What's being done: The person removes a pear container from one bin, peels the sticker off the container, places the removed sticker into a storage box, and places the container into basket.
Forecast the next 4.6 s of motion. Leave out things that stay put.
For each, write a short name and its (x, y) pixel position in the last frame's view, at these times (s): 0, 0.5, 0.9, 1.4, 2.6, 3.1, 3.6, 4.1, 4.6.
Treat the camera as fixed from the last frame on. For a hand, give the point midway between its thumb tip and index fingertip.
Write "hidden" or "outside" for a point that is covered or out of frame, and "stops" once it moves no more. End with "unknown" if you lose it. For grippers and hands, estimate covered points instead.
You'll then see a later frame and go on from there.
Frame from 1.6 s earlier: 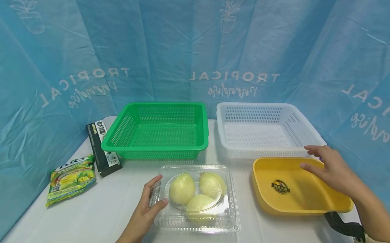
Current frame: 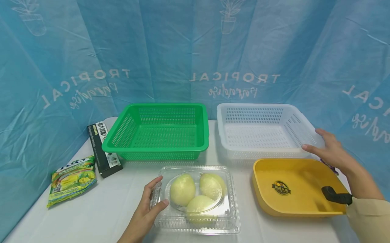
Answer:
clear plastic container of pears: (196, 199) (196, 199) (196, 199) (196, 199) (197, 198) (196, 193) (202, 178) (216, 153) (227, 132)

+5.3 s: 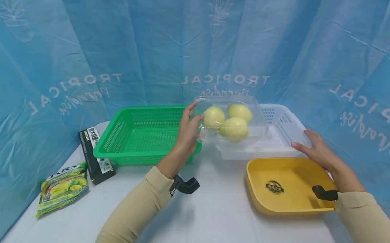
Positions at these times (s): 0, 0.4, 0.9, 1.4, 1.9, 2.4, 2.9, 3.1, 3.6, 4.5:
clear plastic container of pears: (230, 121) (237, 119) (245, 121) (247, 124) (250, 128) (250, 131) (250, 131) (251, 131) (255, 133) (258, 134)
left hand: (196, 108) (205, 107) (217, 106) (223, 108) (227, 113) (229, 115) (230, 117) (230, 118) (230, 121) (233, 125)

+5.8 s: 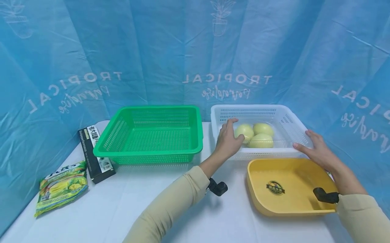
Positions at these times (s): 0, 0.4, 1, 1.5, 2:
left hand: (235, 127) (234, 131) (228, 135) (216, 139) (199, 144)

